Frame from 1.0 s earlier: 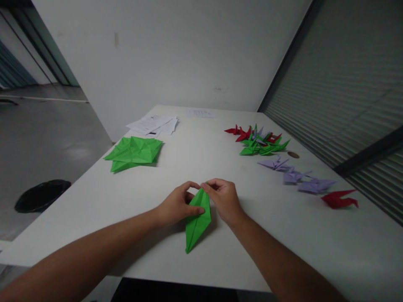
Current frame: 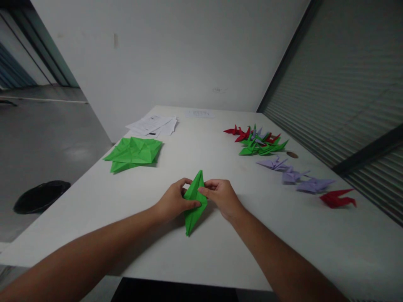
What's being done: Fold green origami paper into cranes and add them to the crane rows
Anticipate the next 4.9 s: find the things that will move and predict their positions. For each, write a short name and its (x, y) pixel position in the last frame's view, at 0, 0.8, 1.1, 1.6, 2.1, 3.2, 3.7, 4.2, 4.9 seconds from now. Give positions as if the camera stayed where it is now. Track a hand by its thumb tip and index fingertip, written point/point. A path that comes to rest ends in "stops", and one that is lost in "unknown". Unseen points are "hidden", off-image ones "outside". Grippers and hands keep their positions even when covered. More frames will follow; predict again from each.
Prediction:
green folded origami paper: (195, 201) (191, 195) (194, 191) (198, 186) (200, 183) (195, 189) stops
left hand: (201, 205)/(195, 187) (199, 196)/(191, 183) (199, 195)/(190, 183) (199, 200)/(191, 186) (200, 205)/(193, 189) (192, 186)/(184, 181) (192, 187)/(186, 180) (193, 190)/(190, 188) (193, 189)/(189, 187)
right hand: (197, 189)/(199, 188) (196, 192)/(199, 192) (198, 188)/(203, 189) (202, 183)/(206, 184) (205, 180)/(208, 182) (202, 189)/(204, 185) (203, 189)/(203, 182) (204, 187)/(202, 186) (206, 190)/(202, 188)

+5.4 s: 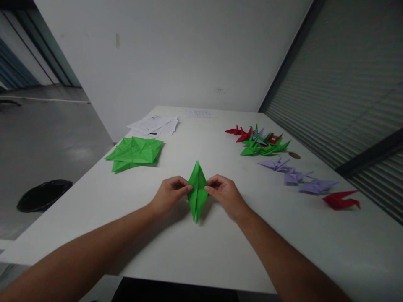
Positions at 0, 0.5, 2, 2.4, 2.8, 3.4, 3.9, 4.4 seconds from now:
right hand: (203, 188)/(208, 187) (201, 190)/(207, 188) (198, 192)/(206, 193) (197, 194)/(203, 185) (202, 189)/(203, 185) (204, 188)/(203, 185) (199, 193)/(203, 186) (199, 194)/(201, 193)

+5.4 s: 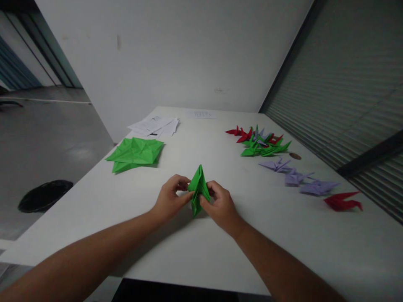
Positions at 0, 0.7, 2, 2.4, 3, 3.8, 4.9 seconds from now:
left hand: (193, 193)/(190, 186) (194, 194)/(193, 188) (194, 192)/(188, 188) (193, 192)/(185, 191) (194, 193)/(191, 185) (195, 192)/(193, 178) (197, 190)/(191, 186)

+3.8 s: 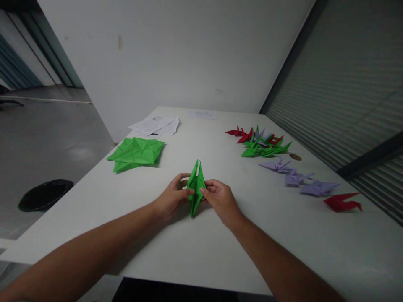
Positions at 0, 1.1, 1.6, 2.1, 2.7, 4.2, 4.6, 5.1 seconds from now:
green folded origami paper: (196, 189) (195, 193) (195, 197) (195, 201) (196, 215) (191, 216) (191, 216) (188, 214)
left hand: (195, 191)/(193, 178) (197, 189)/(192, 185) (199, 190)/(192, 189) (199, 192)/(192, 190) (202, 202)/(195, 197) (200, 206)/(198, 198) (199, 206)/(198, 199) (199, 203)/(197, 196)
right hand: (199, 188)/(201, 188) (197, 192)/(201, 187) (196, 193)/(199, 193) (195, 194)/(199, 197) (198, 189)/(201, 193) (203, 194)/(207, 192) (202, 193)/(207, 195) (207, 192)/(207, 191)

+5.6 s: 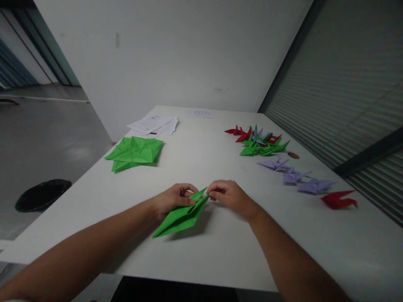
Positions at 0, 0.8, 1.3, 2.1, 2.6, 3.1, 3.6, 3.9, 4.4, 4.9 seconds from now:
green folded origami paper: (184, 214) (184, 215) (187, 216) (190, 215) (189, 218) (188, 216) (185, 220) (186, 221) (185, 223) (189, 223)
left hand: (197, 205)/(198, 195) (197, 205)/(198, 196) (200, 206)/(199, 197) (200, 206)/(201, 198) (203, 209)/(201, 196) (202, 200)/(196, 199) (202, 199)/(195, 202) (202, 199)/(196, 202) (204, 201)/(195, 204) (203, 213)/(197, 205)
right hand: (208, 193)/(207, 196) (207, 197)/(203, 199) (207, 194)/(205, 196) (204, 197)/(207, 200) (201, 194)/(205, 199) (198, 197)/(202, 200) (199, 198)/(202, 200) (199, 197)/(203, 198) (196, 194)/(202, 199) (199, 189)/(204, 197)

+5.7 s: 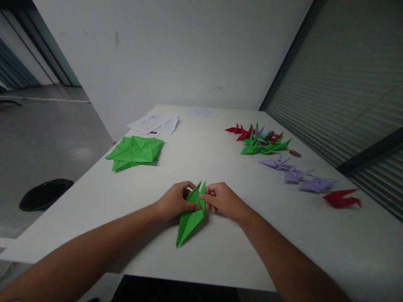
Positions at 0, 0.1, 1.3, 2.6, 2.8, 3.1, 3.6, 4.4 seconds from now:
green folded origami paper: (192, 212) (193, 211) (198, 204) (198, 198) (199, 198) (199, 194) (201, 193) (200, 190)
left hand: (201, 209)/(197, 195) (200, 207)/(196, 193) (194, 204)/(196, 208) (193, 221)/(200, 191) (193, 223)/(200, 191) (186, 214)/(201, 198) (186, 205)/(200, 203) (189, 203)/(202, 200)
right hand: (197, 196)/(205, 201) (198, 196)/(206, 201) (203, 199)/(205, 197) (205, 199)/(200, 194) (207, 200)/(201, 194) (209, 201)/(205, 197) (206, 199)/(202, 199) (201, 192)/(202, 196)

